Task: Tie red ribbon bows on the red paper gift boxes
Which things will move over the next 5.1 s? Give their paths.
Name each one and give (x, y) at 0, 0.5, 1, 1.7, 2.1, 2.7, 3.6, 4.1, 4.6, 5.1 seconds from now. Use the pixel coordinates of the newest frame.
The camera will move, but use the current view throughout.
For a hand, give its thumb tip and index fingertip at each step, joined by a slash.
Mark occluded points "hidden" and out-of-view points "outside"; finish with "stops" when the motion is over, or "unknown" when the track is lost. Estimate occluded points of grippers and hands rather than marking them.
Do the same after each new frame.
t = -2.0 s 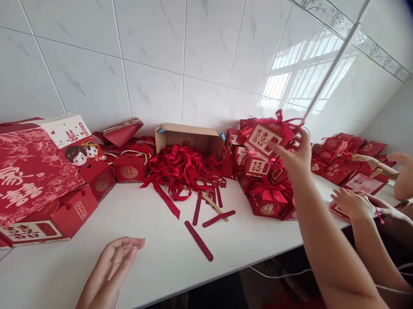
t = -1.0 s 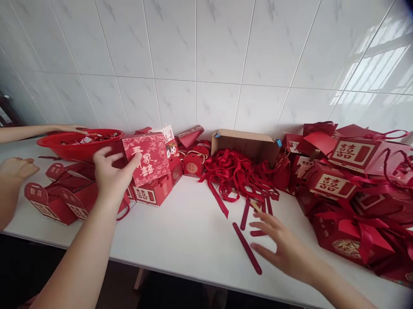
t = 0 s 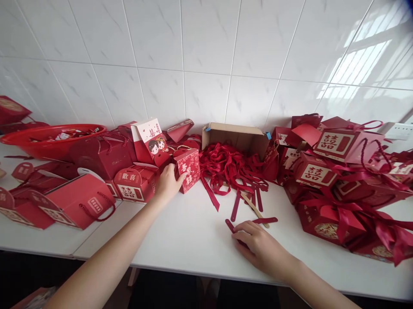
dark red handle strap: (265, 221) (265, 221) (265, 221) (265, 221) (265, 221) (260, 215) (234, 201) (233, 204) (233, 211) (233, 198)
left hand: (185, 173)/(178, 173) (188, 167)/(175, 152) (231, 194)/(236, 190) (236, 192)/(238, 188) (234, 191)/(234, 192) (257, 225)/(252, 215) (239, 200)/(230, 193) (238, 207)/(226, 201) (237, 212)/(234, 208) (187, 162)/(172, 149)
right hand: (240, 245)/(232, 245) (248, 195)/(247, 196) (248, 192)/(244, 195) (240, 189)/(237, 191) (238, 190)/(236, 191) (260, 172)/(257, 173) (240, 197)/(238, 193) (234, 201)/(231, 201) (235, 199)/(234, 199) (239, 195)/(240, 197)

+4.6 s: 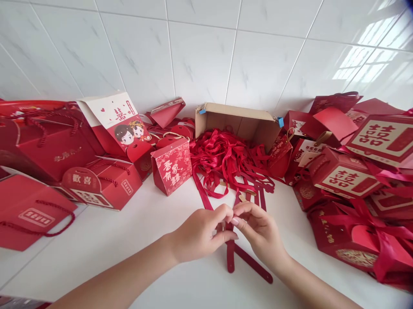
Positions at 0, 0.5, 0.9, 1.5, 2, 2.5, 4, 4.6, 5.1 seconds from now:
red floral triangular gift box: (172, 167) (172, 166) (220, 204) (231, 220) (236, 222) (240, 224) (236, 232) (236, 222) (238, 225)
dark red handle strap: (230, 245) (230, 224) (243, 224) (237, 213) (232, 221) (218, 211) (219, 262) (218, 250) (218, 240)
left hand: (235, 235)/(231, 229) (168, 159)/(145, 139) (214, 188)/(212, 183) (228, 207)/(231, 207) (242, 230)/(228, 201) (205, 208)/(203, 211) (231, 257)/(243, 255) (228, 252)/(245, 254) (227, 244)/(236, 235)
right hand: (233, 218)/(232, 218) (240, 213)/(241, 215) (250, 218)/(251, 221) (247, 210)/(245, 213) (247, 212)/(260, 216) (253, 224)/(266, 228) (249, 259)/(259, 256) (248, 244)/(265, 260) (249, 247)/(277, 264)

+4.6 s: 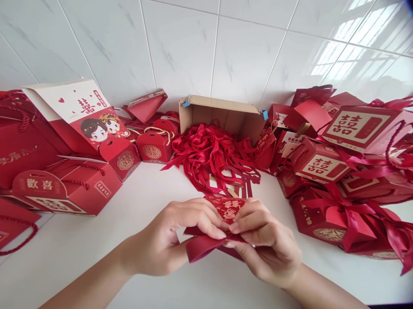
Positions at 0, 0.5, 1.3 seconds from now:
red floral triangular gift box: (223, 216) (226, 219) (253, 163)
dark red handle strap: (201, 248) (200, 238) hidden
left hand: (213, 249)/(229, 248) (212, 240)/(220, 231) (206, 200)/(195, 165)
right hand: (232, 238)/(248, 253) (233, 242)/(260, 255) (267, 152)/(267, 154)

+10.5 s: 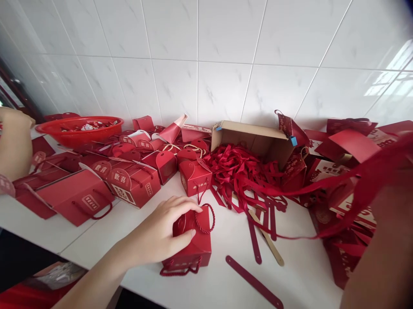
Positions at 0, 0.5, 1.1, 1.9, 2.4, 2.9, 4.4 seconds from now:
small red gift box with rope handles: (190, 239) (190, 248) (190, 248) (194, 246) (194, 245) (188, 247) (190, 247)
red satin ribbon: (282, 178) (293, 192) (250, 225) (247, 258) (248, 262) (230, 245) hidden
left hand: (192, 228)/(201, 214) (193, 200)/(188, 209) (215, 214)/(223, 225) (189, 241)/(194, 227) (191, 231)/(193, 237) (189, 226)/(190, 234) (166, 233)/(169, 219)

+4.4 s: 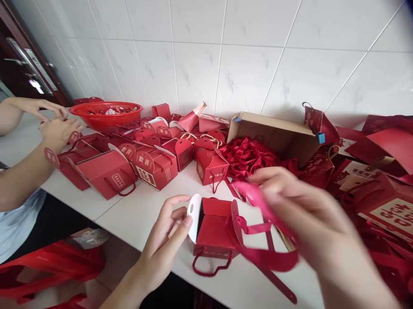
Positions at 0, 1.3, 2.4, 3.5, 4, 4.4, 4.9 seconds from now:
small red gift box with rope handles: (216, 228) (217, 231) (223, 219) stops
red satin ribbon: hidden (240, 260) (212, 202) (247, 195) (259, 174) (256, 137) (236, 170)
left hand: (190, 213)/(191, 202) (198, 213)/(191, 228) (178, 192)/(184, 179) (189, 151)/(195, 160) (225, 114)/(240, 120) (256, 136)/(241, 113) (221, 153)/(226, 138)

